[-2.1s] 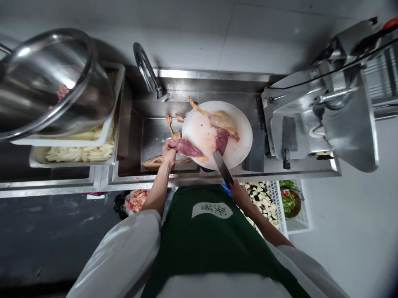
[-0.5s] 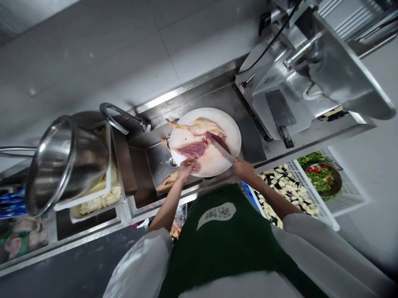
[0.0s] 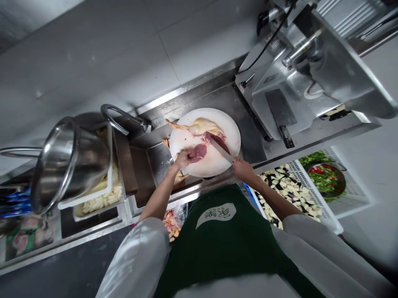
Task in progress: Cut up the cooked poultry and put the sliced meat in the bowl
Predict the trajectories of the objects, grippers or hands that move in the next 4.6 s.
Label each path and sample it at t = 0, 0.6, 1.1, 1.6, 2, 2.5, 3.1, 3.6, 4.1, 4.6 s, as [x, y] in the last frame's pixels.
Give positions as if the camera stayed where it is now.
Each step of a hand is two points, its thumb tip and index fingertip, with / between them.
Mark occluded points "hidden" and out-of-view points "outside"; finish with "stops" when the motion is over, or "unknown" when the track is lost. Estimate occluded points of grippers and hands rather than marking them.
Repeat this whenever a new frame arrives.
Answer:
steel cleaver: [221, 149] [222, 150] [196, 148] [203, 158] [202, 153] [184, 156] [208, 156] [208, 159] [182, 136] [193, 147]
duck piece with yellow skin: [195, 155] [198, 159] [194, 163] [192, 168] [193, 167] [188, 169] [177, 165] [194, 161] stops
right hand: [233, 163]/[235, 161] [233, 164]/[234, 161] [210, 162]/[212, 159] [217, 171]/[219, 169] [214, 167]/[218, 165] [196, 168]/[199, 166] [219, 168]/[222, 167] [219, 168]/[221, 166] [199, 156]/[203, 153] unknown

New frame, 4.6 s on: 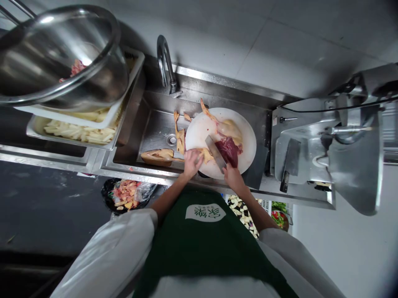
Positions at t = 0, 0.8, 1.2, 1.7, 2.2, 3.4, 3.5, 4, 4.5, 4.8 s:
steel cleaver: [215, 142] [217, 165] [202, 145] [254, 135] [229, 163] [211, 150] [216, 132] [213, 157] [207, 156] [225, 177]
duck piece with yellow skin: [206, 155] [203, 157] [201, 158] [208, 155] [196, 142] [205, 156] [205, 155] [205, 157] [204, 159] [207, 157]
left hand: [201, 156]/[201, 153] [202, 156]/[203, 154] [201, 157]/[203, 156] [219, 166]/[225, 166] [197, 138]/[196, 136] [205, 158]/[206, 156] [195, 156]/[196, 155] [201, 157]/[202, 156] [204, 160]/[206, 158] [205, 154]/[205, 153]

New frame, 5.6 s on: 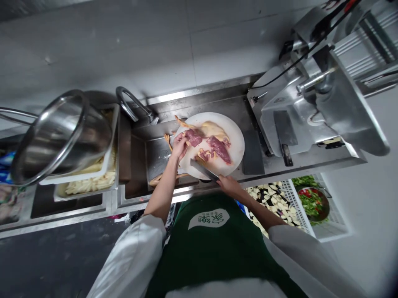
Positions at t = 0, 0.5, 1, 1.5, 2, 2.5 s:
steel cleaver: [205, 171] [211, 156] [192, 150] [199, 150] [203, 164] [187, 152]
duck piece with yellow skin: [192, 137] [194, 161] [193, 162] [193, 161] [194, 162] [190, 163]
left hand: [190, 137]/[186, 138] [189, 171]/[192, 167] [189, 165]/[190, 162] [182, 162]/[182, 160] [195, 162]/[197, 160] [184, 162]/[186, 162]
right hand: [219, 182]/[219, 181] [220, 170]/[220, 168] [202, 164]/[202, 162] [209, 168]/[211, 166] [211, 177]/[211, 176] [196, 166]/[197, 160]

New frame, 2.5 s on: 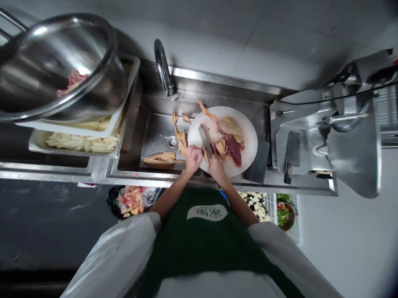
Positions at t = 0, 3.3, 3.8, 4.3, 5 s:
steel cleaver: [205, 142] [262, 165] [263, 165] [275, 184] [229, 158]
dark red duck piece: [234, 149] [234, 149] [234, 149] [226, 150] [203, 139]
left hand: [199, 151]/[200, 151] [169, 116]/[171, 116] [184, 109]/[182, 108] [235, 158]/[233, 154] [208, 129]/[205, 131]
right hand: [211, 159]/[211, 153] [251, 178]/[249, 185] [257, 180]/[254, 182] [266, 195]/[263, 197] [235, 175]/[234, 175]

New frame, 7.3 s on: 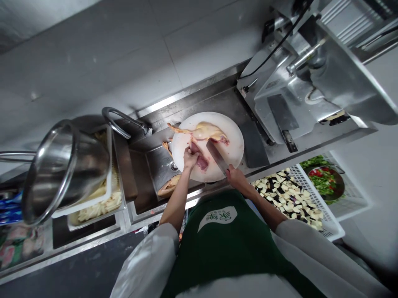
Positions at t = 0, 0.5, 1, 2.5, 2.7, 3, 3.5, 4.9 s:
steel cleaver: [218, 156] [218, 156] [217, 155] hidden [191, 151] [192, 148] [191, 151] [212, 164]
dark red duck piece: [198, 156] [195, 156] [200, 155] [198, 161] [195, 158] [194, 161] stops
left hand: [198, 153]/[193, 147] [196, 155]/[189, 144] [199, 158]/[196, 153] [197, 159]/[199, 157] [196, 160]/[198, 160] [194, 164]/[192, 166] [194, 169]/[195, 168] [194, 165]/[194, 159]

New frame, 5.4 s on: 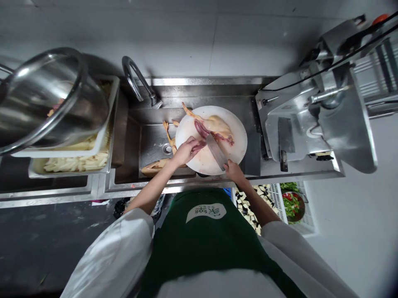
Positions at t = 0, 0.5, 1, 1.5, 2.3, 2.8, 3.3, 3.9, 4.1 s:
steel cleaver: [216, 152] [219, 156] [220, 155] [218, 153] [203, 137] [209, 143] [207, 144] [204, 146] [200, 123]
dark red duck piece: [197, 147] [200, 152] [203, 150] [199, 156] [194, 159] [192, 145] [192, 153] [191, 155] [192, 156]
left hand: [198, 151]/[200, 149] [192, 166]/[196, 165] [206, 153]/[204, 152] [196, 156]/[193, 153] [186, 161]/[182, 162] [193, 142]/[189, 141] [192, 164]/[188, 168] stops
right hand: [225, 165]/[226, 166] [227, 171]/[228, 172] [227, 169]/[228, 171] [228, 169]/[228, 171] [215, 156]/[216, 156] [220, 161]/[221, 162] [217, 161]/[218, 162] [214, 160]/[215, 162] [207, 150]/[208, 149]

